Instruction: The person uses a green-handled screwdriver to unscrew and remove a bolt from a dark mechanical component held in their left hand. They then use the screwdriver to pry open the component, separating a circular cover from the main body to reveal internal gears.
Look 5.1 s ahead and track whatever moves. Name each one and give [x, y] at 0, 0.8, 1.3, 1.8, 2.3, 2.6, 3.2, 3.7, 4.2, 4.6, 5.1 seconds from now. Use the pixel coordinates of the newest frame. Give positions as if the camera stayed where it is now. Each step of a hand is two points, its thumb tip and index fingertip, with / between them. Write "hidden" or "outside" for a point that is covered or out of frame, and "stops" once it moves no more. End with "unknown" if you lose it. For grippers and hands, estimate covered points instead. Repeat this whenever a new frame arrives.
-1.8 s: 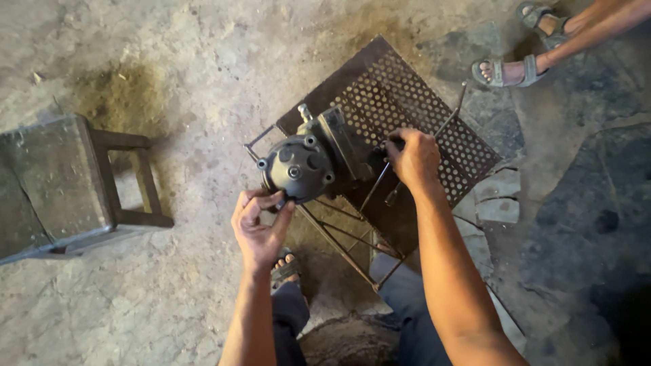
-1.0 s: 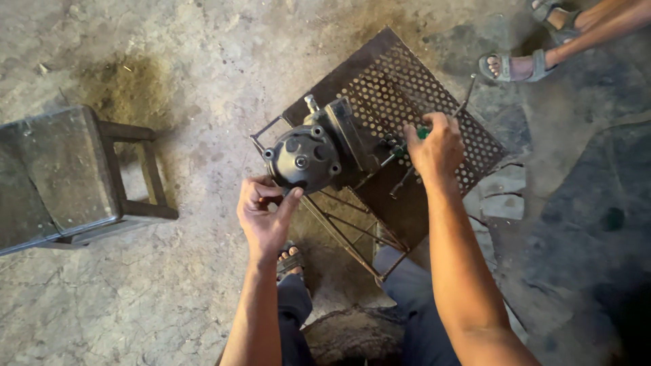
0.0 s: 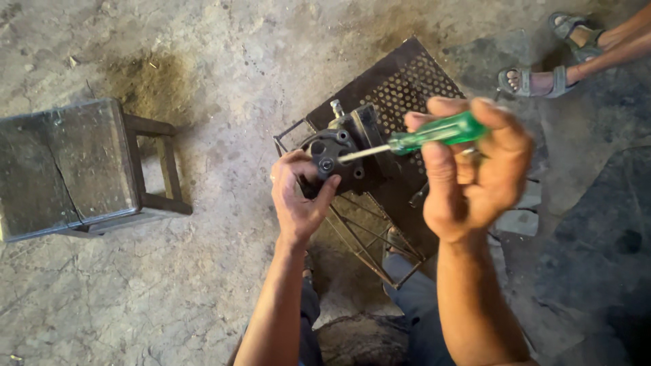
green-handled screwdriver: [412, 141] [366, 171] [367, 176] [364, 176] [366, 170] [369, 172] [371, 178] [369, 180] [369, 171] [364, 174] [364, 181]
left hand: [335, 177]/[315, 167] [339, 179]/[315, 149] [338, 205]/[301, 139] [339, 205]/[304, 141] stops
right hand: [436, 136]/[480, 103] [358, 177]/[377, 152] [361, 200]/[378, 165] [365, 195]/[373, 172] [376, 196]/[382, 175] [373, 195]/[381, 173] [372, 206]/[382, 177] [368, 210]/[377, 175] [382, 189]/[388, 168] [375, 200]/[383, 172] [365, 205]/[379, 171]

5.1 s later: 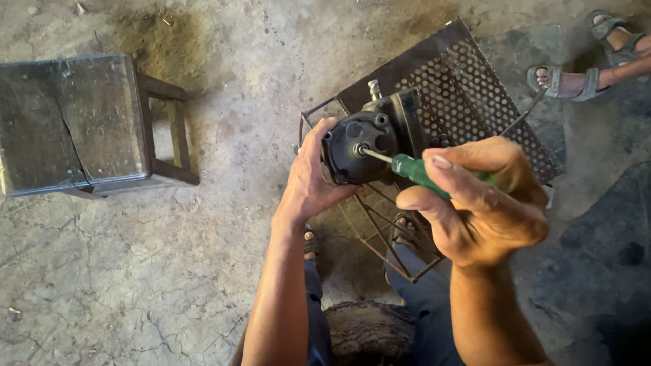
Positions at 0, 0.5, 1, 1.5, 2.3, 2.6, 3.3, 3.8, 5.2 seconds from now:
green-handled screwdriver: [414, 170] [417, 161] [421, 152] [417, 153] [412, 156] [413, 156] [412, 157] [410, 156] [418, 156]
left hand: [358, 188]/[330, 120] [358, 189]/[331, 121] [369, 173]/[360, 134] [374, 162]/[353, 136] [369, 164]/[354, 144] [369, 167]/[357, 144] [369, 163]/[355, 141] stops
right hand: [411, 196]/[435, 160] [425, 188]/[447, 157] [429, 171]/[445, 150] [414, 163]/[435, 144] [410, 166]/[428, 151] [423, 169]/[432, 153] [422, 169]/[432, 156] [417, 169]/[426, 156] [421, 165]/[421, 156]

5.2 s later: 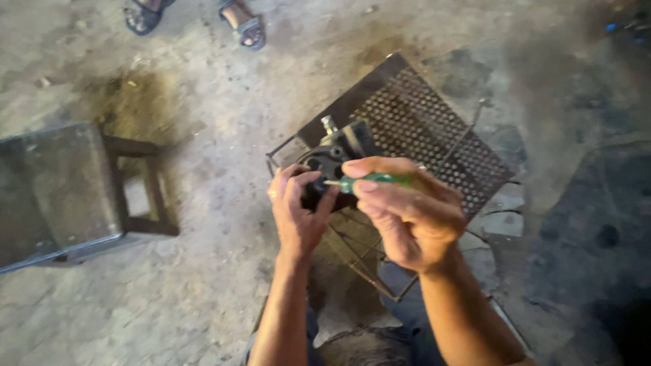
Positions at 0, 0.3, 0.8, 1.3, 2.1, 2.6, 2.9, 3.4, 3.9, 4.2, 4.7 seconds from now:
green-handled screwdriver: [361, 184] [361, 184] [359, 186] [429, 179] [398, 164] [415, 158] [420, 147] [426, 154] [444, 162] [448, 167] [447, 167]
left hand: [333, 189]/[315, 170] [339, 188]/[318, 171] [339, 187]/[318, 172] [332, 188]/[305, 172] [304, 200]/[294, 182] [310, 209]/[296, 202] [312, 208]/[299, 201] [304, 218]/[300, 203] [302, 217]/[294, 206] [303, 220]/[298, 205] [304, 217]/[294, 208]
right hand: [366, 192]/[363, 185] [371, 193]/[368, 182] [370, 195]/[368, 183] [455, 189]/[466, 179] [378, 176]/[379, 158] [402, 175]/[409, 154] [410, 152]/[410, 137] [420, 149]/[411, 128] [433, 142]/[429, 124] stops

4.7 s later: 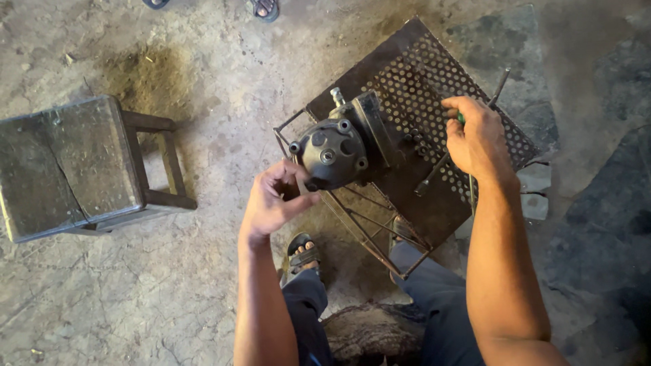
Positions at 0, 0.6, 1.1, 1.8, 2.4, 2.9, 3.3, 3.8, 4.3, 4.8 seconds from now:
green-handled screwdriver: [467, 147] [468, 149] [466, 150] [465, 150] [465, 150] [466, 146] [494, 143] [522, 146] [523, 144] [439, 129]
dark hex bolt: [311, 186] [310, 185] [312, 186] [310, 188] [311, 189] [299, 188] [379, 189] hidden hidden hidden
left hand: [314, 197]/[305, 188] [315, 199]/[311, 181] [316, 197]/[308, 185] [316, 196]/[311, 182] [318, 198]/[311, 184] [315, 192]/[309, 181] [389, 191]/[392, 177] [410, 139]/[417, 141] [418, 151]/[420, 144] [326, 194]/[286, 124]
right hand: [453, 120]/[446, 103] [455, 119]/[448, 101] [452, 120]/[445, 102] [451, 120]/[444, 103] [449, 120]/[443, 102] [451, 117]/[447, 97] [487, 109]/[485, 88] [521, 107]/[526, 84] [524, 109]/[529, 85] [454, 111]/[464, 94]

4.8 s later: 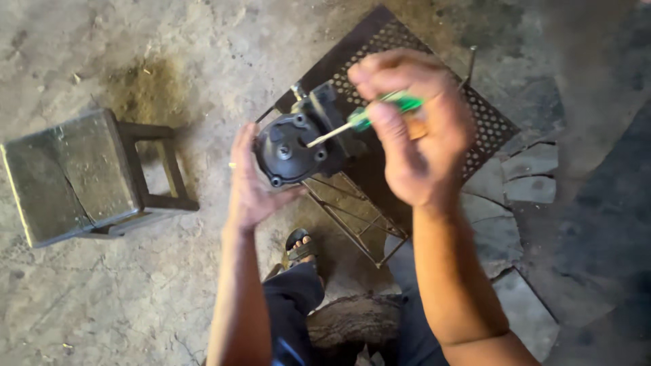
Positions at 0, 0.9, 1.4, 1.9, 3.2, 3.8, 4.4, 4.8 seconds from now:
green-handled screwdriver: [366, 119] [255, 157] [259, 147] [261, 156] [274, 158] [259, 151] [271, 151] [257, 155]
right hand: [380, 99]/[385, 80] [235, 187]/[211, 152] [259, 175]/[250, 149] [236, 176]/[224, 150] [257, 184]/[237, 165] [257, 177]/[250, 154] [279, 177]/[266, 158] [275, 165]/[253, 145]

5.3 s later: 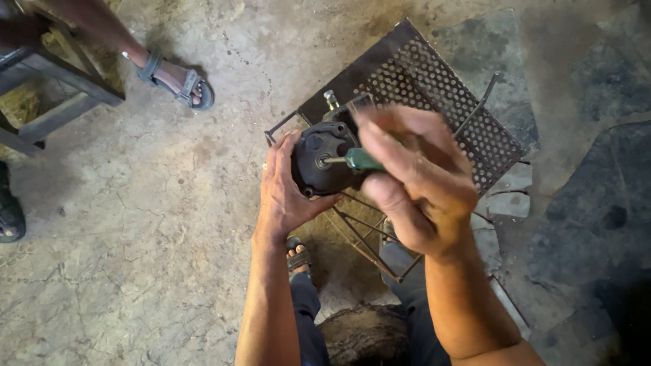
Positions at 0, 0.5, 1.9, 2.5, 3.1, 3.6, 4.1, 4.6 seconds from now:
green-handled screwdriver: [364, 160] [376, 165] [369, 167] [363, 168] [372, 172] [379, 168] [385, 165] [378, 166]
right hand: [360, 187]/[366, 156] [343, 190]/[349, 165] [369, 189]/[375, 156] [354, 192]/[361, 174] [347, 199]/[341, 174] [335, 202]/[341, 183] [354, 198]/[366, 171] [342, 202]/[351, 175]

